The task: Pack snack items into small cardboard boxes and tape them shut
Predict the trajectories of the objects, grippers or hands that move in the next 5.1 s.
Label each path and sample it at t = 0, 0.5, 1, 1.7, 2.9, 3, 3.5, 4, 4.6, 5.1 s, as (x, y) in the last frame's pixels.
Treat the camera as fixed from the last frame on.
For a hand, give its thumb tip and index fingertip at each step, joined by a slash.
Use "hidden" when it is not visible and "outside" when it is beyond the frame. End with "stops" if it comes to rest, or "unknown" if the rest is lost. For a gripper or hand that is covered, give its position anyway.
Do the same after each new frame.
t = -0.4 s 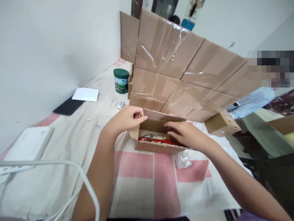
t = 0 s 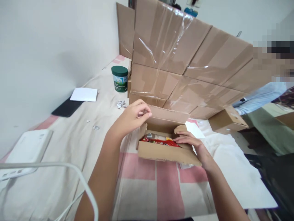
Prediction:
small cardboard box: (164, 140) (168, 132) (170, 131) (163, 132) stops
left hand: (150, 114)/(149, 116) (150, 113)/(157, 103) (169, 144)/(169, 134) (202, 175)/(207, 157) (192, 165)/(189, 143) (192, 165)/(189, 144) (191, 166)/(189, 144) (192, 166)/(189, 144) (191, 166)/(191, 146) (191, 167)/(204, 165)
right hand: (202, 144)/(178, 143) (184, 137)/(196, 124) (196, 139)/(194, 132) unknown

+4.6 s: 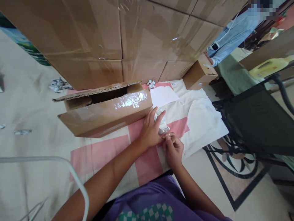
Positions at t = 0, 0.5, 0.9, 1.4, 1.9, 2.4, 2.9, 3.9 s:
small cardboard box: (107, 110) (107, 110) (107, 110) (107, 110) (109, 105) (107, 105) (109, 106) (115, 107)
piece of clear tape: hidden (171, 137) (163, 135) (149, 113) (112, 97) (114, 97) stops
left hand: (166, 130)/(163, 111) (162, 134)/(175, 127) (163, 142)/(162, 140) (147, 113)/(145, 121) (102, 96)/(95, 107) (101, 94)/(99, 89) (105, 96)/(102, 91) (104, 92)/(101, 90)
right hand: (167, 137)/(168, 149) (165, 144)/(165, 143) (160, 142)/(160, 142) (150, 113)/(163, 87) (127, 103)/(121, 92) (128, 102)/(121, 92) (127, 104)/(120, 94) (179, 85)/(177, 82)

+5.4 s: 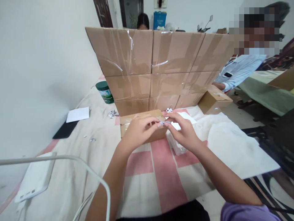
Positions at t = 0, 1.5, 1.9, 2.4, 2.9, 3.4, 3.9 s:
small cardboard box: (142, 125) (142, 125) (144, 124) (140, 134) stops
small white label sticker: (162, 123) (167, 126) (169, 127) hidden hidden hidden hidden
left hand: (160, 123)/(159, 125) (164, 126)/(165, 130) (146, 117)/(143, 112) (143, 124)/(144, 120) stops
right hand: (166, 123)/(164, 117) (169, 125)/(167, 125) (171, 127)/(167, 128) (157, 144)/(155, 128) (157, 143)/(158, 126) (156, 141)/(158, 123) (154, 143)/(155, 134)

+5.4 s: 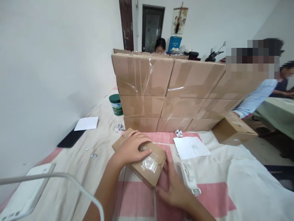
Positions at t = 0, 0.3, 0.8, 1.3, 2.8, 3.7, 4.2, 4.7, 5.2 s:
small cardboard box: (142, 160) (156, 149) (253, 158) (239, 149) stops
green lidded tub: (116, 105) (116, 105) (116, 105) (116, 105) (111, 105) (59, 112) (81, 122) (105, 133) (130, 144)
small cardboard box: hidden hidden hidden (125, 103) (122, 102) (67, 98) (27, 93) (131, 170) (131, 176)
left hand: (151, 151)/(153, 144) (132, 136)/(132, 135) (115, 134)/(115, 134) (114, 132)/(114, 131) (107, 127)/(107, 126) (85, 121)/(49, 111) unknown
right hand: (155, 183)/(165, 153) (167, 178)/(185, 152) (254, 173)/outside (189, 135)/(201, 123) (107, 101)/(124, 90) (54, 120)/(76, 99) (88, 111)/(77, 109) (139, 203)/(128, 200) (151, 190)/(147, 163)

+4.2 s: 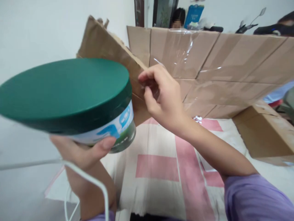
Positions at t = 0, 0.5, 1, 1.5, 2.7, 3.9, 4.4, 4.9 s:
green lidded tub: (120, 102) (144, 112) (170, 123) (170, 128) (176, 132) stops
small cardboard box: (119, 64) (165, 146) (162, 151) (158, 139) (160, 138) (162, 139) stops
right hand: (147, 88)/(140, 85) (183, 167)/(173, 165) (189, 161)/(180, 141) (183, 145)/(185, 138) (188, 151)/(189, 146) (187, 153)/(188, 145) (189, 152)/(190, 143) (189, 147)/(201, 133)

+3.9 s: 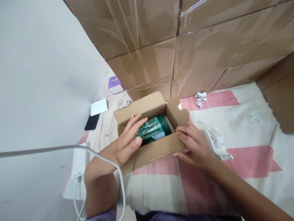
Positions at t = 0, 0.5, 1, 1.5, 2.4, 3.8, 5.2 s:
small cardboard box: (152, 134) (155, 133) (156, 131) (155, 133) (155, 127) (142, 130) (142, 130)
left hand: (139, 139)/(146, 120) (137, 127)/(142, 132) (136, 128)/(138, 131) (126, 123)/(130, 114) (156, 144)/(156, 134) (224, 162)/(220, 127) (219, 156)/(223, 152)
right hand: (173, 154)/(176, 142) (176, 152)/(179, 140) (179, 143)/(191, 126) (182, 139)/(187, 122) (175, 137)/(173, 127) (237, 161)/(245, 176) (222, 174)/(222, 172)

